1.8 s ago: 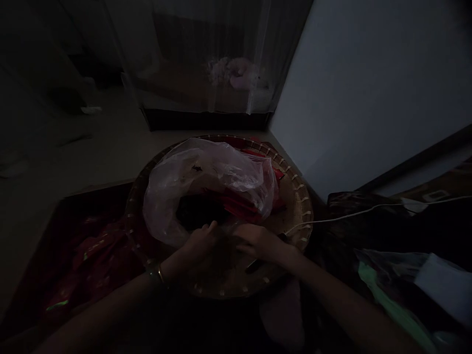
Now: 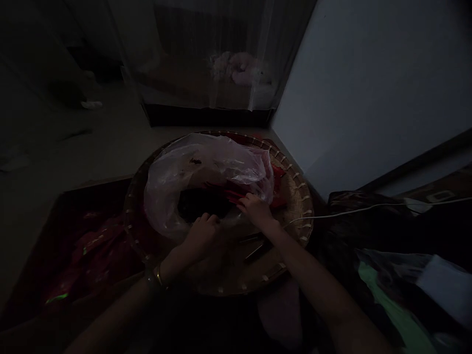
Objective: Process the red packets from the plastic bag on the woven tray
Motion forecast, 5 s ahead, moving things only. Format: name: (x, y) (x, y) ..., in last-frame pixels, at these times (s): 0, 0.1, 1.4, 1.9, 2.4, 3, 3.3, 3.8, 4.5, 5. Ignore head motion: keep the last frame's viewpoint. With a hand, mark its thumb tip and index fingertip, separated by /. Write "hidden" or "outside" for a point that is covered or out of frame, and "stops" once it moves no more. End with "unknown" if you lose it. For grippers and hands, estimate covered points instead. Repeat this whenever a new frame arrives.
red foil packet: hidden (238, 200) (216, 215) (218, 210) (221, 217) (216, 225) (217, 225) (221, 230) (211, 220) (211, 217)
left hand: (219, 236)/(221, 230) (221, 232)/(225, 226) (213, 219)/(216, 218) (211, 216)/(211, 211) (212, 227)/(218, 210) (214, 237)/(216, 218) (210, 234)/(212, 220) (211, 240)/(216, 228) (206, 220)/(210, 226) (207, 221)/(211, 229)
right hand: (239, 206)/(240, 204) (239, 204)/(241, 203) (224, 217)/(213, 206) (221, 214)/(223, 214) (220, 215)/(217, 222) (215, 227)/(211, 231) (227, 201)/(223, 205) (232, 210)/(222, 210) (226, 217)/(219, 204) (220, 218)/(217, 208)

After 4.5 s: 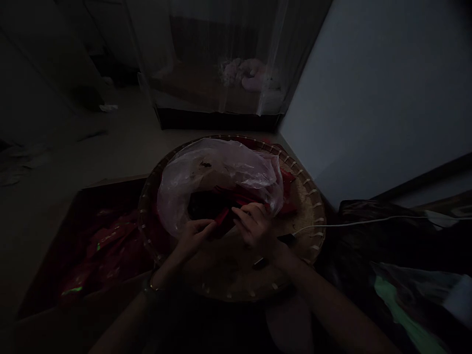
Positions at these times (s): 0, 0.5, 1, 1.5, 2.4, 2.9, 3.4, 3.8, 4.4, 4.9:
red foil packet: (222, 222) (222, 220) (222, 219) (223, 223) (227, 222) (225, 225) (210, 215) (205, 214) stops
left hand: (218, 223)/(220, 228) (218, 224)/(221, 231) (216, 223)/(220, 227) (214, 219)/(215, 224) (224, 229)/(223, 210) (219, 231)/(221, 215) (209, 225)/(210, 210) (206, 221)/(204, 208) (204, 218)/(202, 206) (203, 218)/(201, 205)
right hand: (238, 220)/(231, 208) (231, 221)/(228, 212) (232, 220)/(231, 217) (225, 229)/(223, 227) (228, 217)/(225, 219) (228, 212)/(225, 221) (238, 205)/(232, 203) (226, 217)/(217, 205) stops

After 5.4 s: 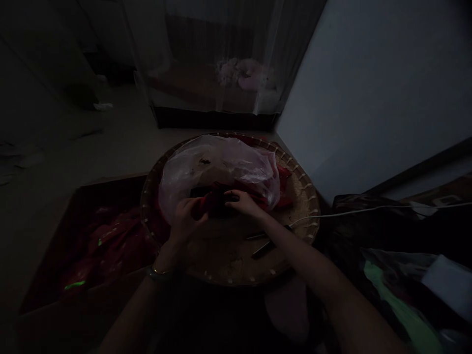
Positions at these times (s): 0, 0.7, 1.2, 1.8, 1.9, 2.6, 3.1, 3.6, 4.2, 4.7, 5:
handful of dark tea leaves: (231, 198) (238, 190) (230, 189) (225, 191) (223, 191) (224, 194) (222, 192) hidden hidden hidden hidden
right hand: (225, 205)/(223, 196) (244, 198)/(237, 186) (233, 198)/(224, 184) (226, 200)/(215, 188) (226, 199)/(214, 187) (227, 205)/(214, 185) (228, 194)/(217, 188) (233, 213)/(228, 211) (233, 200)/(234, 197) (221, 196)/(220, 191) (223, 206)/(219, 201)

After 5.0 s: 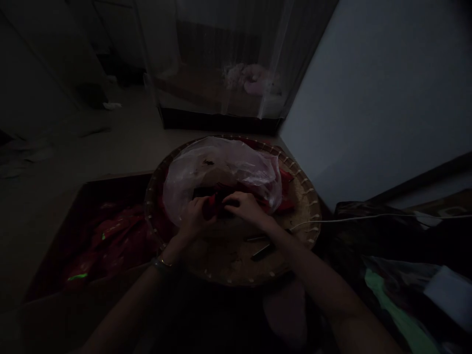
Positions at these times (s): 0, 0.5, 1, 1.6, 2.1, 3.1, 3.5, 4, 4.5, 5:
red foil packet: (211, 206) (213, 207) (225, 216) (234, 213) (235, 211) (234, 216) (234, 218) (236, 219) (242, 225) (243, 227)
black corded heat sealer: (267, 244) (267, 244) (267, 244) (267, 244) (267, 244) (267, 244) (269, 244) (265, 234) (259, 221) (262, 219)
left hand: (213, 214)/(210, 198) (217, 215)/(212, 198) (225, 214)/(224, 209) (236, 214)/(235, 210) (234, 207)/(233, 205) (241, 222)/(239, 224) (241, 230)/(240, 229) (242, 230)/(242, 228) (246, 242)/(246, 234) (246, 248)/(247, 236)
right hand: (226, 207)/(222, 202) (220, 205)/(220, 197) (232, 207)/(233, 206) (241, 206)/(243, 207) (242, 208)/(245, 210) (238, 214)/(241, 212) (261, 247)/(253, 228) (271, 245)/(262, 228) (261, 231)/(259, 217) (263, 224)/(260, 216)

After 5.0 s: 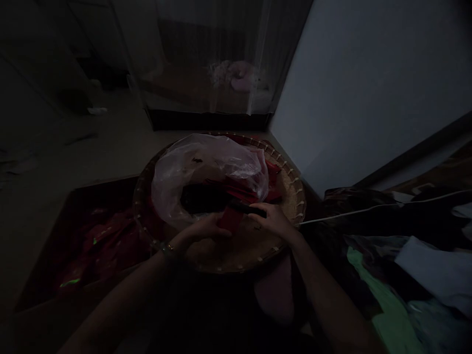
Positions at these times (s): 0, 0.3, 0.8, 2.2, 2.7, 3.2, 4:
red foil packet: (230, 218) (231, 217) (232, 221) (224, 207) (227, 221) (156, 176) hidden
black corded heat sealer: (249, 209) (252, 207) (246, 212) (257, 244) stops
left hand: (233, 237)/(235, 227) (232, 237)/(234, 228) (232, 241)/(232, 235) (218, 226)/(221, 221) (221, 237)/(225, 232) (189, 193)/(188, 189) (199, 194)/(198, 189)
right hand: (249, 214)/(247, 207) (250, 216)/(250, 205) (246, 216)/(243, 208) (258, 240)/(255, 236) (231, 205)/(232, 208) (247, 187)/(239, 195) (241, 199)/(242, 198)

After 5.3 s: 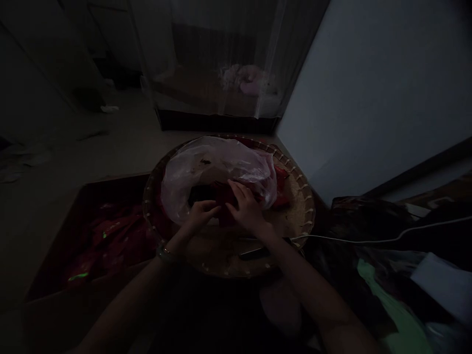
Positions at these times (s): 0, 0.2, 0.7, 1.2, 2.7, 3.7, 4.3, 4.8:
red foil packet: (225, 206) (224, 211) (224, 212) (227, 202) (226, 205) (211, 195) stops
left hand: (223, 208)/(223, 207) (223, 209)/(223, 206) (222, 208)/(222, 204) (219, 204)/(220, 204) (223, 209)/(223, 191) (211, 203)/(208, 190) stops
right hand: (229, 203)/(227, 183) (228, 202)/(220, 189) (229, 204)/(227, 201) (232, 204)/(236, 203) (232, 198)/(223, 204) (228, 209)/(219, 200) (227, 209)/(221, 202) (232, 200)/(229, 193)

